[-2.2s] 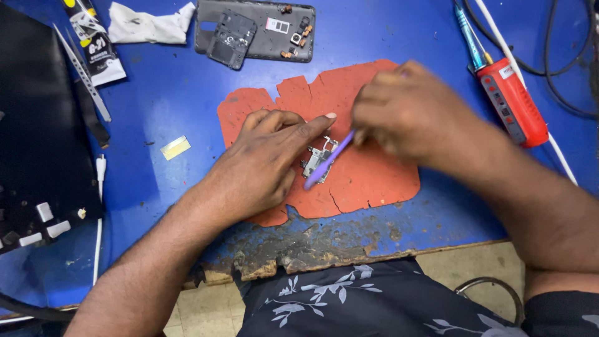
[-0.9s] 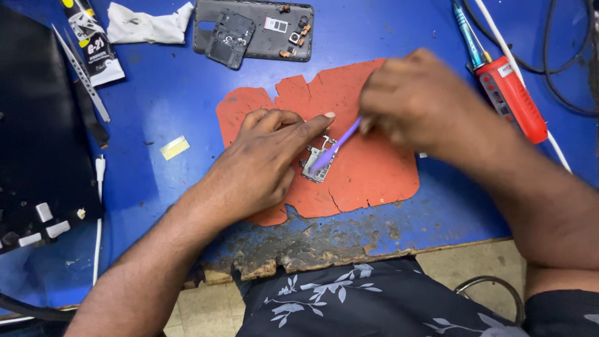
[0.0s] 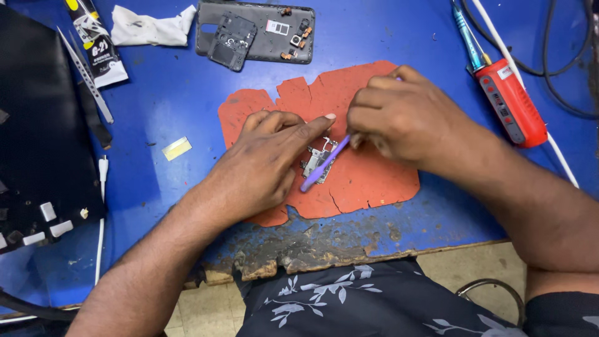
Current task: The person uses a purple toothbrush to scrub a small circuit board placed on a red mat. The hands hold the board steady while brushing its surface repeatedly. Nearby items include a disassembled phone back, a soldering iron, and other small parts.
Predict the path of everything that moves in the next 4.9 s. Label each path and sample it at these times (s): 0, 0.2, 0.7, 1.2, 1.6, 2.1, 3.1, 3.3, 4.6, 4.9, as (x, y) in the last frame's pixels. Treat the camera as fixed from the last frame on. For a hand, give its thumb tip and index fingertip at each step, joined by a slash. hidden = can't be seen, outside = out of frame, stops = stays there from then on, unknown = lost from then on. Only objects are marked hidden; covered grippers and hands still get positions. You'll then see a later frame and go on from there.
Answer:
purple toothbrush: (341, 147) (356, 118) (344, 141) (350, 123) (341, 146) (358, 118) (363, 121) (352, 141) (322, 135) (241, 124)
left hand: (293, 165)/(326, 121) (290, 160)/(326, 119) (291, 161)/(325, 122) (290, 161)/(327, 119) (294, 164)/(325, 120) (293, 160)/(325, 123) (290, 162)/(325, 122) (286, 163)/(325, 122) (320, 170)/(329, 107) (279, 137)/(288, 137)
right hand: (374, 132)/(369, 126) (374, 114)/(373, 106) (383, 131)/(378, 124) (373, 120)/(369, 111) (373, 130)/(373, 123) (382, 109)/(380, 105) (380, 114)/(385, 107) (387, 129)/(380, 126) (352, 130)/(352, 118) (368, 116)/(343, 104)

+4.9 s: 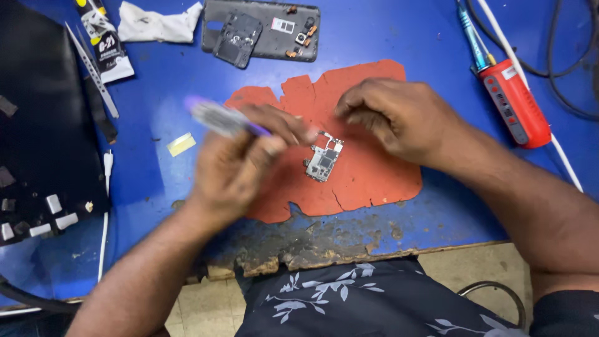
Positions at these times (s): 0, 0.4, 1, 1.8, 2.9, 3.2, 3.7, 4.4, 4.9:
purple toothbrush: (245, 124) (261, 81) (297, 143) (301, 142) (291, 137) (299, 135) (316, 134) (305, 138) (305, 143)
small circuit board: (324, 157) (313, 168) (328, 133) (338, 131) (327, 136) (333, 137) (331, 137) stops
left hand: (283, 137)/(291, 138) (256, 107)/(249, 101) (275, 146)/(272, 141) (268, 149)/(279, 141) (270, 155)/(279, 142) (278, 146)/(285, 140) (288, 148)/(289, 145) (278, 150)/(285, 143) (267, 155)/(275, 147)
right hand: (367, 119)/(343, 107) (334, 172)/(314, 151) (357, 152)/(329, 114) (358, 163)/(324, 129) (356, 161)/(328, 122) stops

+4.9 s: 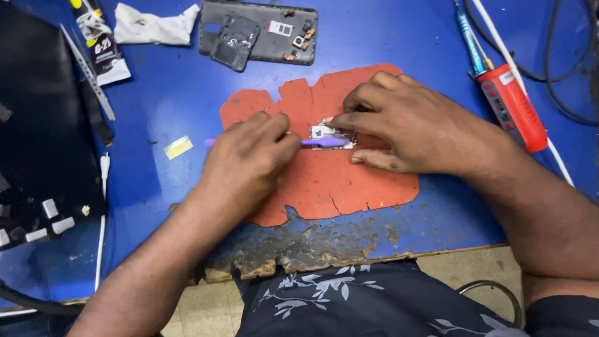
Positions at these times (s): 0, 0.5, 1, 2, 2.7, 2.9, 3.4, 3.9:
purple toothbrush: (307, 142) (307, 142) (301, 135) (323, 137) (308, 137) (314, 136) (311, 138) (337, 138)
left hand: (269, 154)/(277, 146) (276, 156)/(283, 147) (275, 152)/(282, 145) (295, 151)/(298, 145) (282, 151)/(290, 145) (285, 150)/(289, 141) (287, 151)/(291, 144) (305, 154)/(310, 147)

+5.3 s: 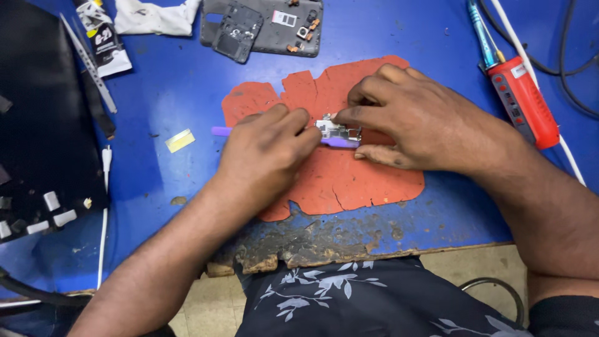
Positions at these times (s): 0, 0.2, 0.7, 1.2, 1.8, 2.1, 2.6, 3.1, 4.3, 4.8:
purple toothbrush: (327, 140) (300, 138) (326, 136) (334, 130) (308, 132) (319, 130) (312, 132) (314, 129) (308, 131) (278, 127)
left hand: (297, 147)/(300, 142) (272, 150)/(283, 139) (296, 146)/(309, 135) (303, 142)/(311, 136) (284, 140)/(290, 136) (292, 142)/(302, 133) (284, 147)/(290, 142) (287, 142)/(293, 138) (283, 140)/(291, 136) (246, 137)/(255, 129)

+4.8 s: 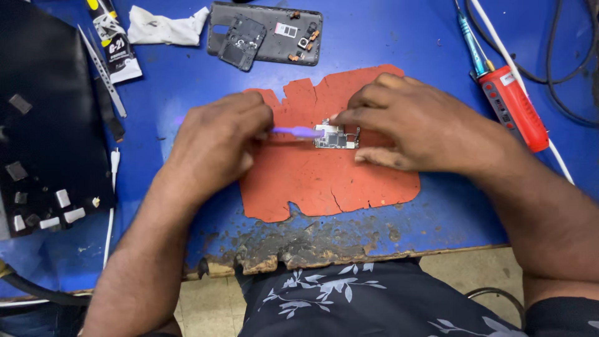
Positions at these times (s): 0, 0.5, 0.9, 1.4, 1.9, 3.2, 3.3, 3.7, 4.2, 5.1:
purple toothbrush: (279, 130) (304, 144) (368, 82) (370, 122) (360, 130) (355, 139) (351, 141) (370, 128) (351, 135) (350, 135)
left hand: (248, 140)/(256, 132) (325, 152)/(322, 153) (324, 157)/(322, 107) (314, 158)/(308, 123) (291, 150)/(308, 124) (285, 141)/(311, 123) (286, 140)/(311, 124) (284, 140)/(312, 122) (285, 140)/(312, 121) (288, 138)/(314, 122)
right hand: (359, 161)/(339, 121) (343, 151)/(335, 132) (389, 98)/(381, 79) (402, 124)/(396, 111) (391, 140)/(387, 125) (384, 151)/(382, 134) (383, 148)/(384, 134) (395, 141)/(388, 128) (384, 139)/(385, 129) (388, 141)/(387, 131)

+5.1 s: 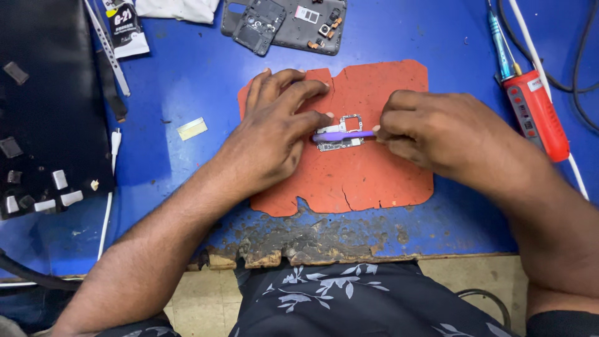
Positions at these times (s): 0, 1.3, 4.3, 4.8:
purple toothbrush: (363, 134) (386, 127) (378, 118) (365, 133)
left hand: (299, 134)/(327, 119) outside/(298, 334) unknown
right hand: (402, 143)/(401, 133) (407, 138)/(401, 128) (406, 129)/(402, 118) (401, 141)/(394, 127)

